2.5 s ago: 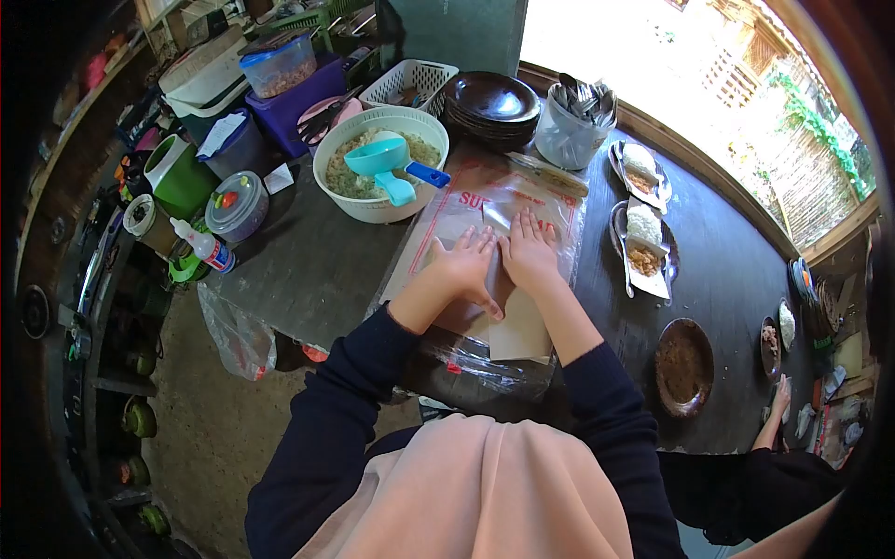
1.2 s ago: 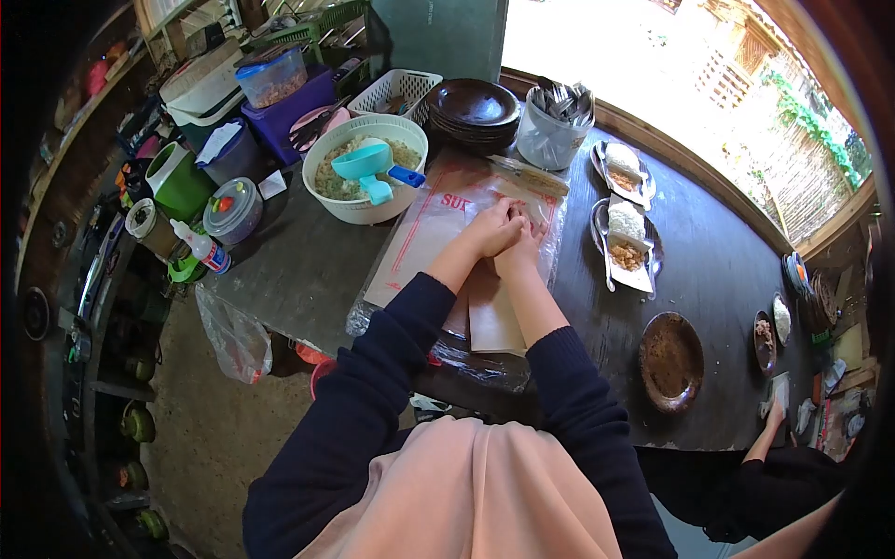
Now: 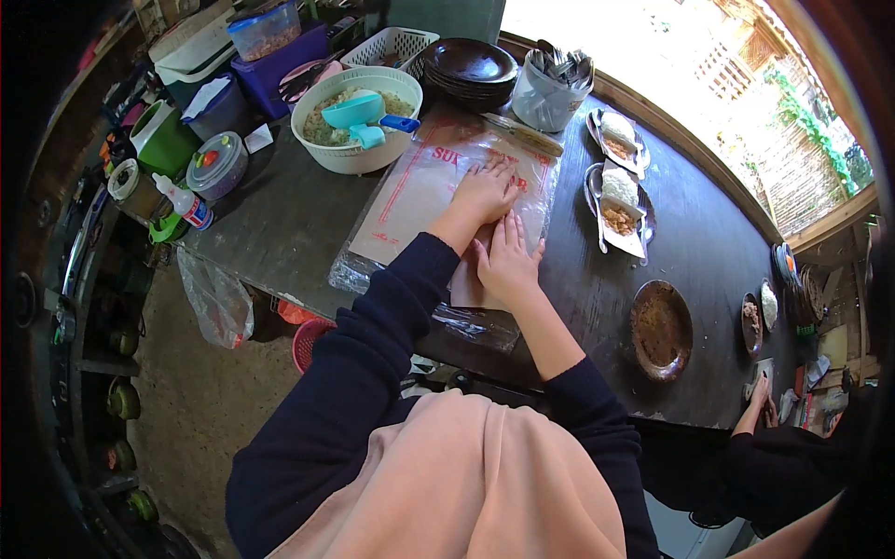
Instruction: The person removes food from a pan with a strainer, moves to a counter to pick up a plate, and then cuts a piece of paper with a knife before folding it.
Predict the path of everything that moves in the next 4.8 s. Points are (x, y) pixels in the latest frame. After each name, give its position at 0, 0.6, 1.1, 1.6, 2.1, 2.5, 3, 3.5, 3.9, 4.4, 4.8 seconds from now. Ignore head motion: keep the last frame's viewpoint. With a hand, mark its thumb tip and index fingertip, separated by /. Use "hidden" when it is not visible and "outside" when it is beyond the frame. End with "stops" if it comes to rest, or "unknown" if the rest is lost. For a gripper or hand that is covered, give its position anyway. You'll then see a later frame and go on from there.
folded brown paper sheet: (482, 240) (485, 241) (488, 241) (491, 235) (487, 233) (483, 233) (487, 229) (487, 232) (479, 222) stops
left hand: (514, 188)/(511, 166) (511, 186)/(510, 166) (510, 186)/(510, 166) (509, 194)/(505, 178) (503, 251)/(502, 208) unknown
right hand: (477, 245)/(506, 217) (489, 276)/(508, 250) (510, 326)/(512, 301) (519, 329)/(516, 317) (514, 271)/(513, 272) (512, 234)/(512, 237) (507, 188)/(510, 193) (509, 166)/(508, 165) (506, 163)/(508, 162) (493, 160)/(493, 156) (489, 154)/(489, 153)

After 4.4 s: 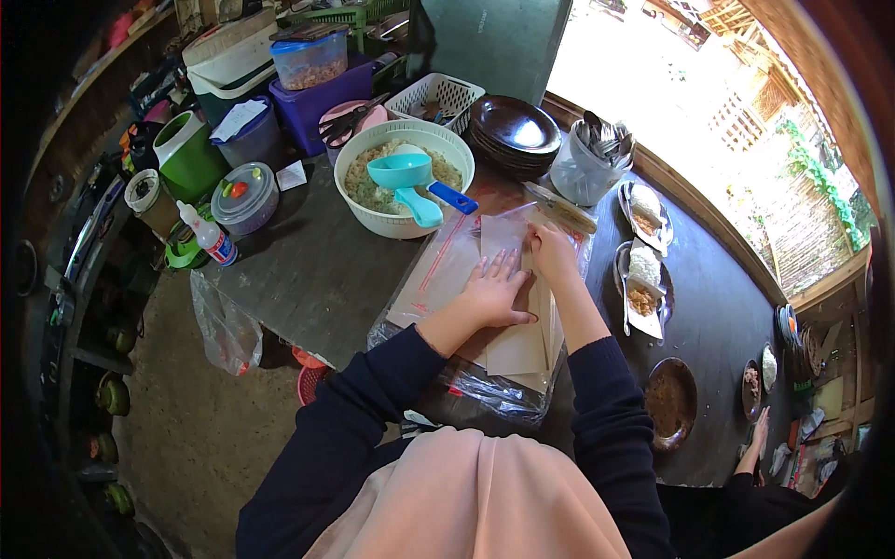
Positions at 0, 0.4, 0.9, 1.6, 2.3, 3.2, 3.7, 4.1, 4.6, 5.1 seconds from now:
right hand: (533, 236)/(532, 231) (528, 228)/(528, 226) (529, 231)/(531, 229) (536, 267)/(535, 264) (540, 304)/(539, 302) (547, 361)/(548, 361) (549, 377)/(549, 376) (549, 383)/(550, 380) (552, 375)/(552, 374) (547, 352)/(545, 352)

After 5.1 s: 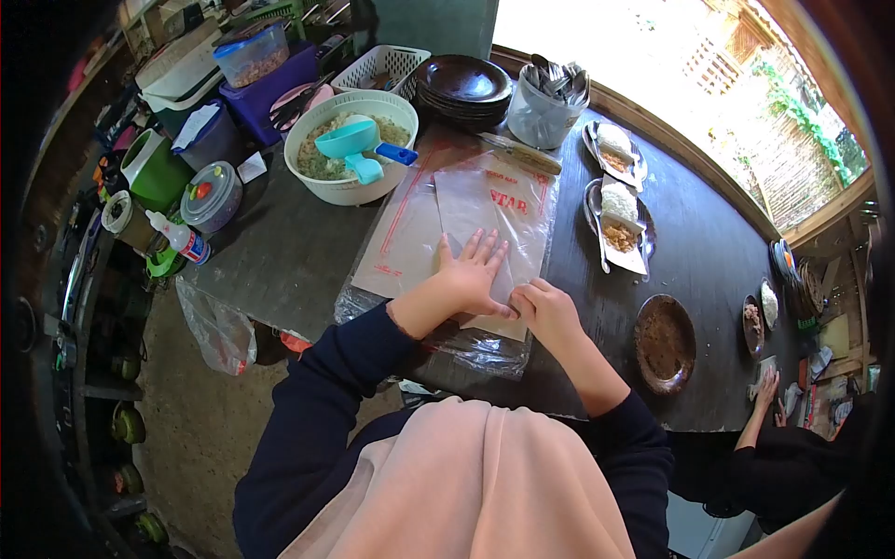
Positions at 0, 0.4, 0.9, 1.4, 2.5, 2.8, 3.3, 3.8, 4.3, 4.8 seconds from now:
right hand: (518, 297)/(518, 297) (510, 268)/(509, 266) (506, 238)/(507, 239) (494, 209)/(496, 210) (489, 178)/(487, 176) (491, 174)/(492, 176) (489, 188)/(489, 183) (489, 176)/(488, 173) stops

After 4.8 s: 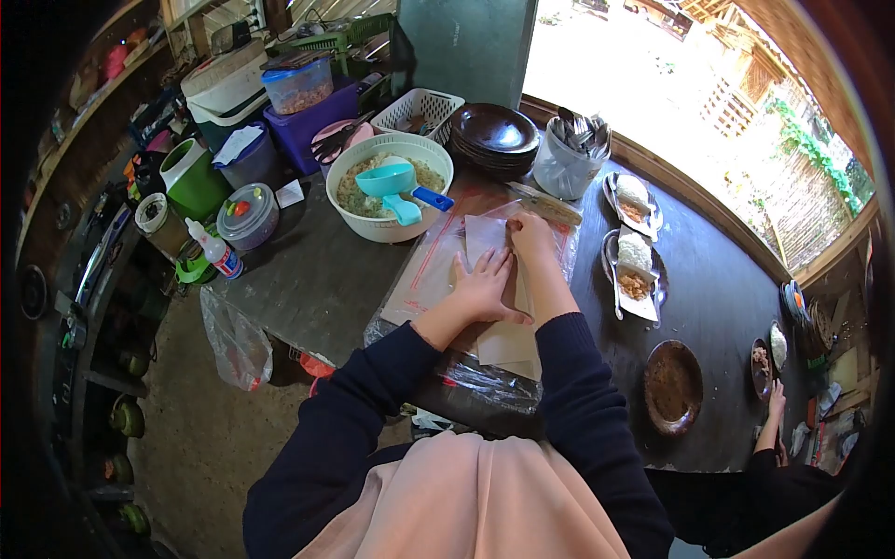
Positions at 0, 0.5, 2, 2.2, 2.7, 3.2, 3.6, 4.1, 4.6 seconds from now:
right hand: (513, 223)/(513, 223) (516, 247)/(520, 248) (543, 367)/(543, 360) (536, 361)/(537, 359) (538, 358)/(539, 355) (536, 358)/(539, 355) (534, 331)/(535, 328) (525, 295)/(527, 295) (516, 262)/(520, 264)

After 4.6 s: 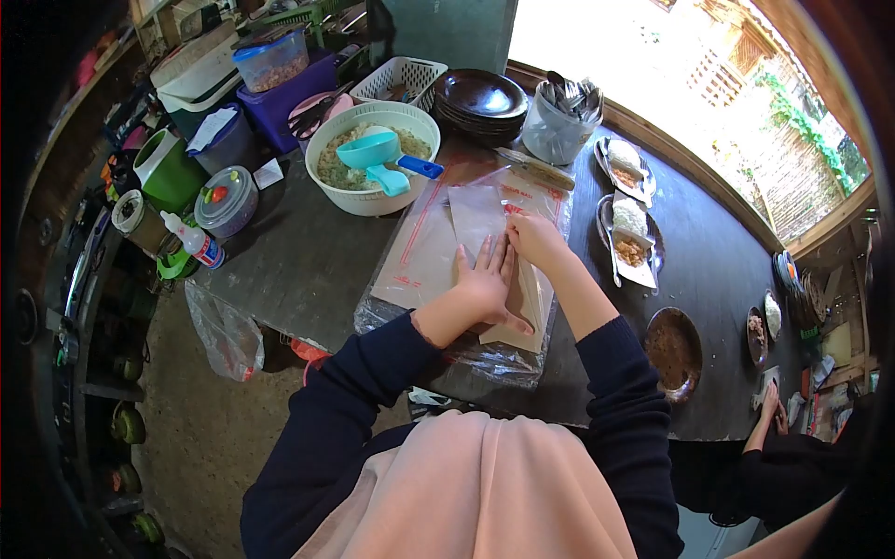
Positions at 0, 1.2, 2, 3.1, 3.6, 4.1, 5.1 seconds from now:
knife with wooden handle: (536, 166) (533, 162) (536, 205) (566, 379) (567, 383) (565, 380) (558, 359)
right hand: (510, 229)/(514, 232) (497, 173)/(504, 173) (552, 237)/(557, 222) (580, 421)/(576, 397) (578, 420)/(575, 396) (576, 416)/(572, 392) (563, 387)/(560, 364)

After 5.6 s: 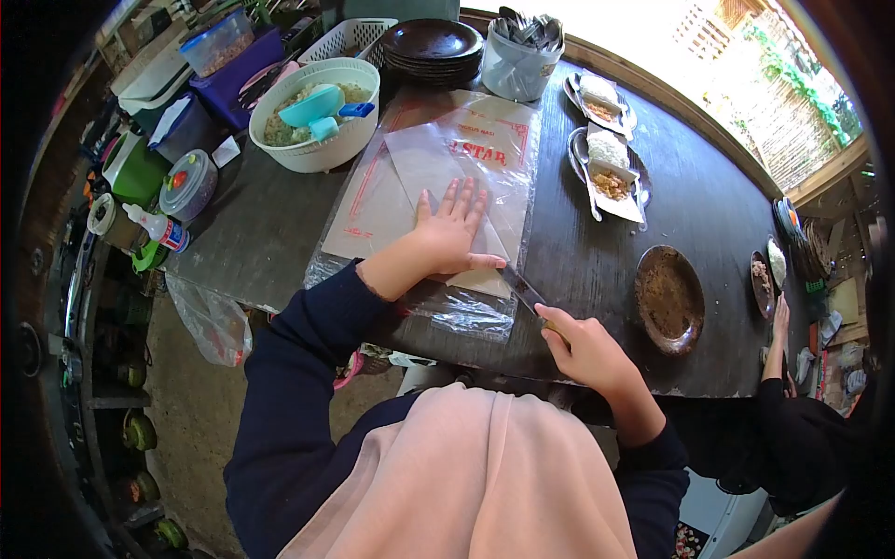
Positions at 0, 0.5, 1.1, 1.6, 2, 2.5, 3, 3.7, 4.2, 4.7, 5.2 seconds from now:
knife with wooden handle: (527, 295) (531, 296) (517, 277) (531, 295) (520, 275) (507, 252) (502, 244) (516, 257) (529, 272) (516, 257) (501, 232)
right hand: (550, 335)/(542, 312) (554, 339)/(547, 314) (536, 312)/(530, 285) (551, 336)/(545, 311) (540, 311)/(532, 286) (527, 289)/(521, 266) (520, 278)/(514, 258) (539, 302)/(534, 278) (551, 317)/(549, 286) (536, 299)/(535, 275) (521, 269)/(520, 246)

